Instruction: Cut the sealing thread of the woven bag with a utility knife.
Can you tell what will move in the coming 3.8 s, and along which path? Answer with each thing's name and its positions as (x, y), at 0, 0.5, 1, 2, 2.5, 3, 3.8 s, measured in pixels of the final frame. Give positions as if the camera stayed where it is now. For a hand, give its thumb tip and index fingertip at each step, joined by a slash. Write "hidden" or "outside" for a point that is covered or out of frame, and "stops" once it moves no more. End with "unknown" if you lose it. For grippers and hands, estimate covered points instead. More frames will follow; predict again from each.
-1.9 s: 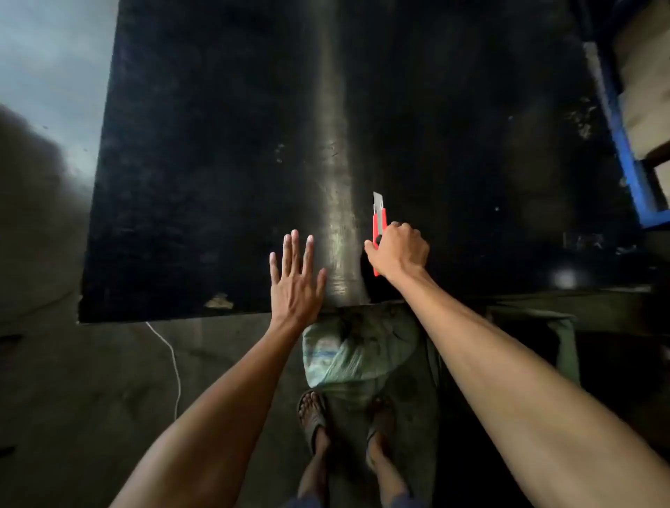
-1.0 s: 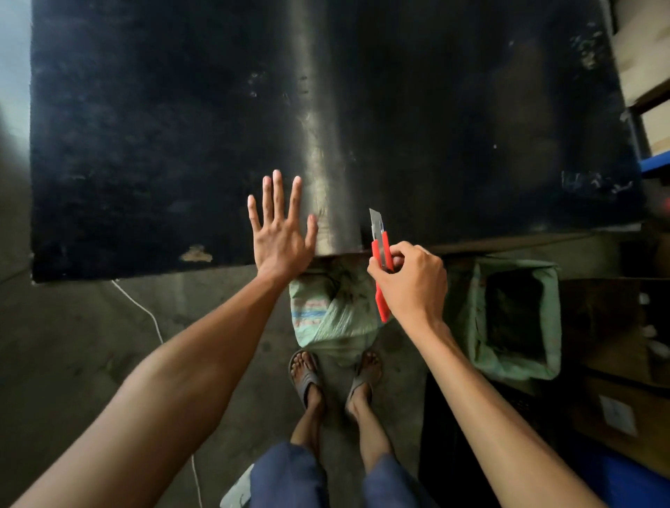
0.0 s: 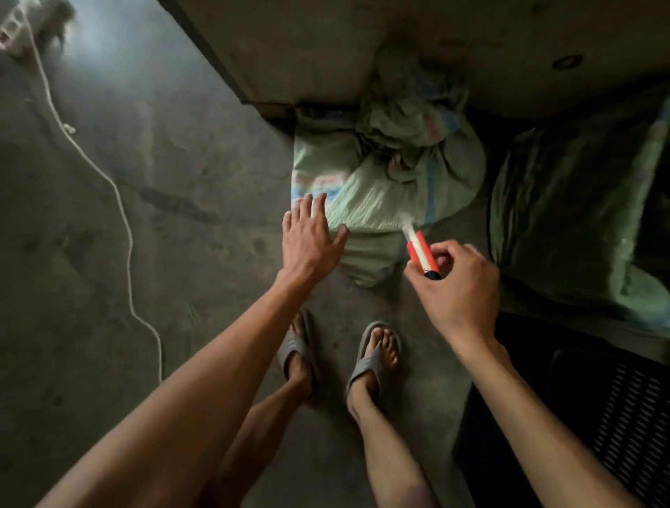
red utility knife: (421, 249) (434, 180) (447, 181) (474, 203) (464, 206) (465, 177) (406, 202)
green woven bag: (379, 178) (377, 181) (396, 183) (389, 234) (384, 245) (376, 248) (359, 243)
left hand: (344, 226)/(320, 192) (359, 131)/(345, 121) (394, 128)/(389, 118) (405, 188)/(418, 169) (410, 232)/(411, 178) (367, 225)/(381, 185) (348, 171)/(371, 172)
right hand: (409, 263)/(422, 258) (425, 186)/(436, 183) (440, 200)/(452, 182) (480, 176)/(472, 183) (464, 179)/(458, 189) (460, 173)/(456, 172) (399, 189)/(398, 184)

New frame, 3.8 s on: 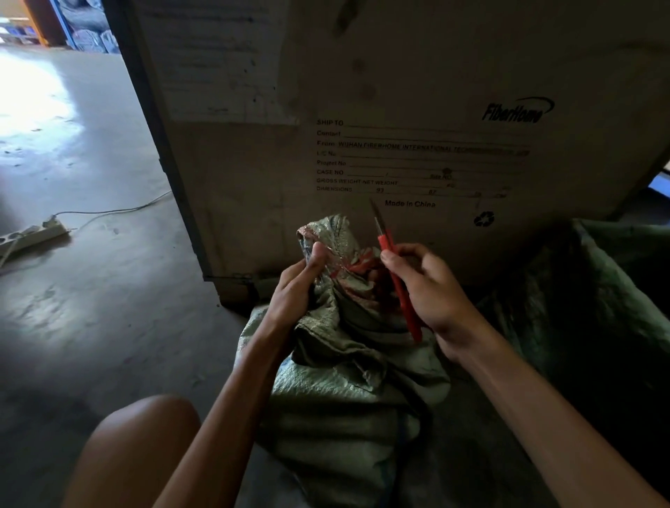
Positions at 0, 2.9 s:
left hand: (323, 243)/(347, 260) (322, 264)/(326, 262)
right hand: (383, 249)/(380, 251) (406, 281)/(398, 248)

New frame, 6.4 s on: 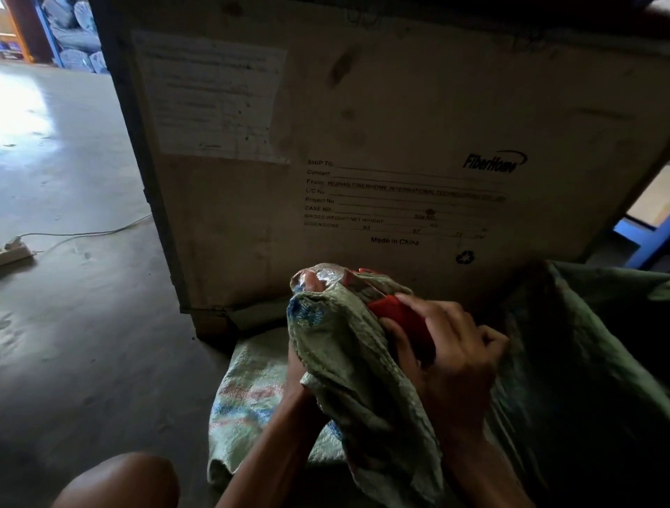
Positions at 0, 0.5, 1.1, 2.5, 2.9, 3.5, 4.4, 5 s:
red utility knife: (396, 311) (454, 245) (412, 294) (379, 320) (396, 334) (417, 287) (414, 296) (381, 311)
green woven bag: hidden (385, 426) (363, 401) (332, 389) (334, 391) (355, 414) (355, 401) (352, 400)
right hand: (390, 315)/(397, 296) (441, 245)/(455, 230) (424, 293)/(416, 318) (391, 320)/(384, 321) (411, 328)/(410, 342) (394, 314)/(396, 293) (408, 303)/(404, 287) (385, 323)/(378, 304)

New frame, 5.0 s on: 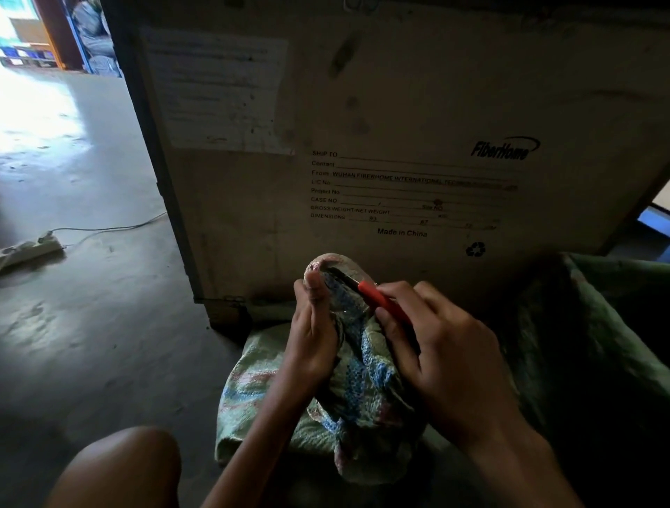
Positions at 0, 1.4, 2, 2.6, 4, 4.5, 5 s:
red utility knife: (375, 295) (419, 280) (422, 272) (420, 273) (416, 261) (410, 270) (372, 283)
green woven bag: (345, 382) (356, 392) (359, 401) (359, 400) (347, 379) (335, 361) (323, 361)
left hand: (313, 268)/(351, 272) (355, 284)/(379, 319) (369, 336)/(378, 324) (367, 332)/(365, 312) (329, 331)/(309, 281) (254, 303)/(250, 306) (297, 259)/(327, 264)
right hand: (377, 306)/(372, 289) (383, 311)/(393, 285) (396, 318)/(401, 316) (397, 320)/(395, 312) (394, 293)/(391, 265) (374, 307)/(377, 292) (344, 307)/(345, 293)

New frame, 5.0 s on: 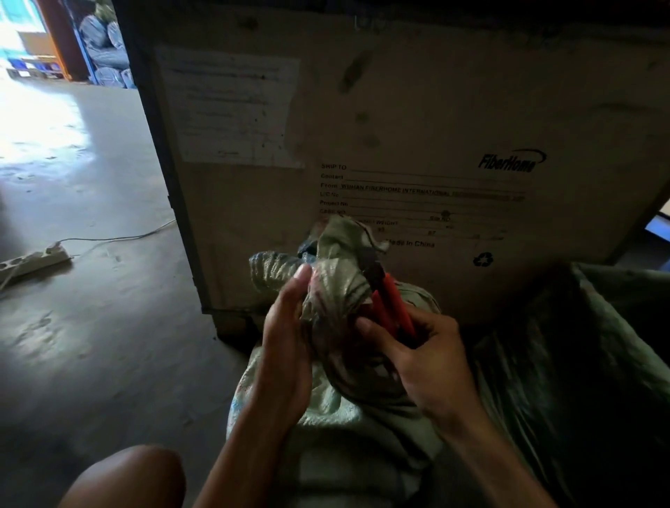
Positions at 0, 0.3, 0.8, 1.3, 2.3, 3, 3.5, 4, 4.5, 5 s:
red utility knife: (387, 299) (398, 284) (359, 311) (361, 308) (354, 320) (355, 318) (359, 315) (357, 334) (440, 287) (423, 295)
green woven bag: (340, 377) (345, 380) (339, 385) (345, 388) (342, 392) (337, 390) (336, 392) (329, 393) (350, 393) (374, 416)
left hand: (313, 275)/(342, 279) (276, 277)/(312, 276) (288, 285)/(332, 290) (297, 286)/(337, 291) (285, 291)/(324, 290) (311, 277)/(332, 293) (310, 275)/(338, 301) (279, 275)/(309, 292) (309, 285)/(338, 307) (351, 299)/(385, 330)
right hand: (360, 323)/(360, 308) (381, 299)/(376, 299) (361, 326)/(359, 306) (364, 322)/(364, 302) (355, 340)/(358, 318) (355, 335)/(357, 315) (362, 332)/(365, 313) (350, 348)/(353, 328) (412, 305)/(427, 310) (394, 349)/(398, 298)

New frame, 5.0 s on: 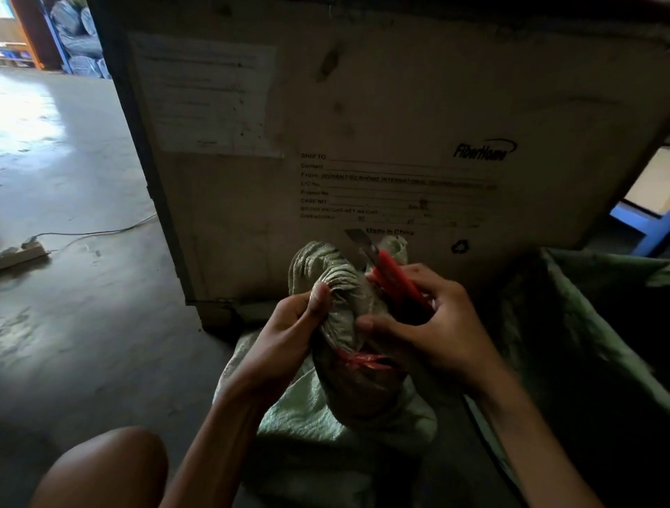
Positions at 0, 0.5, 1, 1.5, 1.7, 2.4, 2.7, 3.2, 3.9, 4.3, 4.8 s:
red utility knife: (392, 274) (391, 283) (405, 289) (387, 277) (363, 285) (356, 302) (389, 297) (401, 284) (438, 280) (458, 264) (450, 247)
green woven bag: (345, 388) (356, 399) (367, 403) (333, 373) (334, 371) (330, 369) (333, 365) (353, 374) (369, 389) (369, 384) (371, 354)
left hand: (324, 279)/(359, 309) (332, 294)/(372, 318) (357, 339)/(366, 332) (317, 284)/(335, 299) (314, 281)/(333, 295) (293, 278)/(309, 287) (288, 275)/(307, 286) (331, 292)/(356, 296) (367, 339)/(377, 330) (394, 334)/(364, 279) (361, 292)/(346, 294)
right hand: (364, 324)/(370, 278) (371, 324)/(378, 313) (390, 326)/(394, 311) (389, 289)/(383, 251) (370, 302)/(359, 262) (359, 317)/(350, 281) (382, 307)/(376, 279) (375, 323)/(380, 279) (420, 313)/(424, 292) (422, 269)/(457, 276) (406, 274)/(408, 262)

